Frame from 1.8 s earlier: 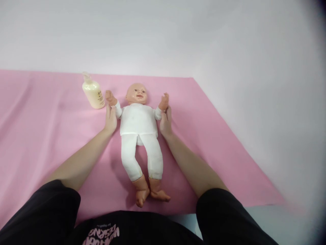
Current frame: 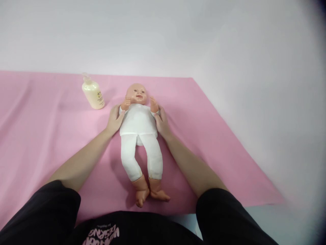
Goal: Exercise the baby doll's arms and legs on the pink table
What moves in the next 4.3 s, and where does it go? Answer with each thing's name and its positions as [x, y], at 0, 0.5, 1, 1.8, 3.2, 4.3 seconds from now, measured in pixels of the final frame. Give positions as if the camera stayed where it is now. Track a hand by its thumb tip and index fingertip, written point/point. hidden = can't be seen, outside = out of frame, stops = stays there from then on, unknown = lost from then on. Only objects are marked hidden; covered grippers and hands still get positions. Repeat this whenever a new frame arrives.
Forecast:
left hand: [125, 110]/[124, 105] [125, 110]/[125, 105] [126, 111]/[126, 105] [124, 110]/[125, 105] [125, 109]/[125, 105] [108, 106]/[112, 101]
right hand: [154, 112]/[154, 105] [153, 112]/[154, 106] [153, 112]/[153, 105] [153, 112]/[153, 105] [153, 112]/[153, 104] [167, 109]/[172, 101]

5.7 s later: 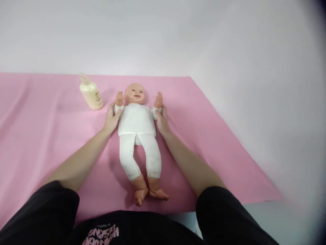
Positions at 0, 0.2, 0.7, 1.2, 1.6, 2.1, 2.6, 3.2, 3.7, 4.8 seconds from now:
left hand: [121, 109]/[118, 102] [121, 109]/[118, 103] [121, 109]/[119, 104] [122, 108]/[119, 104] [122, 108]/[119, 104] [126, 113]/[123, 105] [126, 113]/[125, 105] [111, 105]/[107, 102] [122, 112]/[121, 104] [122, 111]/[119, 103]
right hand: [156, 109]/[158, 104] [156, 109]/[157, 104] [155, 110]/[157, 103] [154, 110]/[157, 103] [154, 110]/[157, 103] [150, 111]/[152, 104] [150, 115]/[149, 106] [161, 108]/[163, 101] [151, 113]/[152, 105] [151, 113]/[153, 104]

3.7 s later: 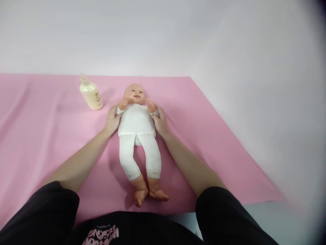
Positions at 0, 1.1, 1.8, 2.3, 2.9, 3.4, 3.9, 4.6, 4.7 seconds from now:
left hand: [122, 112]/[121, 104] [122, 112]/[119, 103] [121, 114]/[124, 105] [119, 109]/[115, 101] [119, 110]/[117, 101] [120, 111]/[117, 102] [110, 106]/[105, 100] [117, 108]/[108, 98] [113, 107]/[104, 97]
right hand: [151, 114]/[152, 105] [151, 113]/[153, 105] [151, 116]/[151, 106] [153, 113]/[155, 104] [154, 112]/[155, 103] [152, 113]/[155, 103] [158, 109]/[162, 99] [154, 113]/[157, 103] [156, 111]/[160, 102]

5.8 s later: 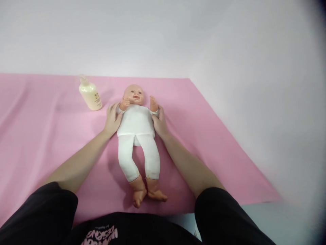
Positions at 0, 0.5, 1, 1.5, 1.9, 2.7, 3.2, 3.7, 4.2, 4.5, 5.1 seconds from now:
left hand: [122, 113]/[120, 103] [110, 108]/[103, 98] [124, 114]/[123, 104] [119, 110]/[113, 99] [118, 109]/[110, 97] [122, 112]/[119, 100] [122, 111]/[119, 100] [122, 111]/[119, 101] [122, 113]/[123, 104] [120, 110]/[116, 100] [119, 110]/[116, 101]
right hand: [152, 114]/[154, 105] [160, 109]/[164, 101] [150, 115]/[151, 106] [153, 114]/[155, 105] [154, 113]/[156, 104] [152, 114]/[153, 105] [152, 114]/[155, 105] [152, 114]/[153, 105] [149, 115]/[150, 106] [153, 113]/[155, 104] [153, 112]/[155, 104]

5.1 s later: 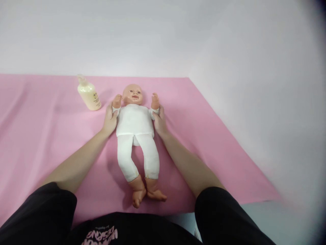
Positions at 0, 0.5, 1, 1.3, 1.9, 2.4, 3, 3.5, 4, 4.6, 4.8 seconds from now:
left hand: [118, 110]/[115, 101] [120, 113]/[122, 104] [114, 107]/[111, 100] [120, 110]/[117, 102] [122, 112]/[121, 104] [115, 108]/[112, 101] [122, 111]/[118, 103] [120, 111]/[116, 103] [121, 111]/[116, 102] [122, 114]/[122, 106] [122, 113]/[121, 105]
right hand: [153, 112]/[154, 104] [150, 116]/[148, 107] [155, 111]/[158, 104] [152, 113]/[154, 104] [150, 115]/[149, 105] [155, 110]/[158, 103] [149, 114]/[150, 105] [149, 112]/[151, 104] [149, 113]/[151, 105] stops

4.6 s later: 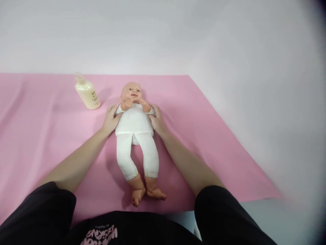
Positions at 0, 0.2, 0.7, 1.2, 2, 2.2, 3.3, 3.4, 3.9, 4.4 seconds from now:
baby doll in white clothes: [134, 130] [134, 130] [135, 130] [135, 130] [134, 136] stops
left hand: [121, 113]/[122, 104] [121, 112]/[120, 104] [106, 105]/[105, 101] [117, 107]/[111, 97] [115, 108]/[105, 97] [126, 122]/[125, 113] [117, 109]/[106, 95] [120, 111]/[107, 96] [125, 119]/[123, 108] [118, 109]/[115, 99]
right hand: [149, 114]/[148, 105] [149, 114]/[149, 105] [158, 108]/[162, 99] [156, 107]/[162, 98] [154, 108]/[163, 97] [145, 119]/[147, 107] [150, 110]/[158, 99] [148, 113]/[159, 98] [144, 118]/[147, 104] [152, 108]/[153, 102]

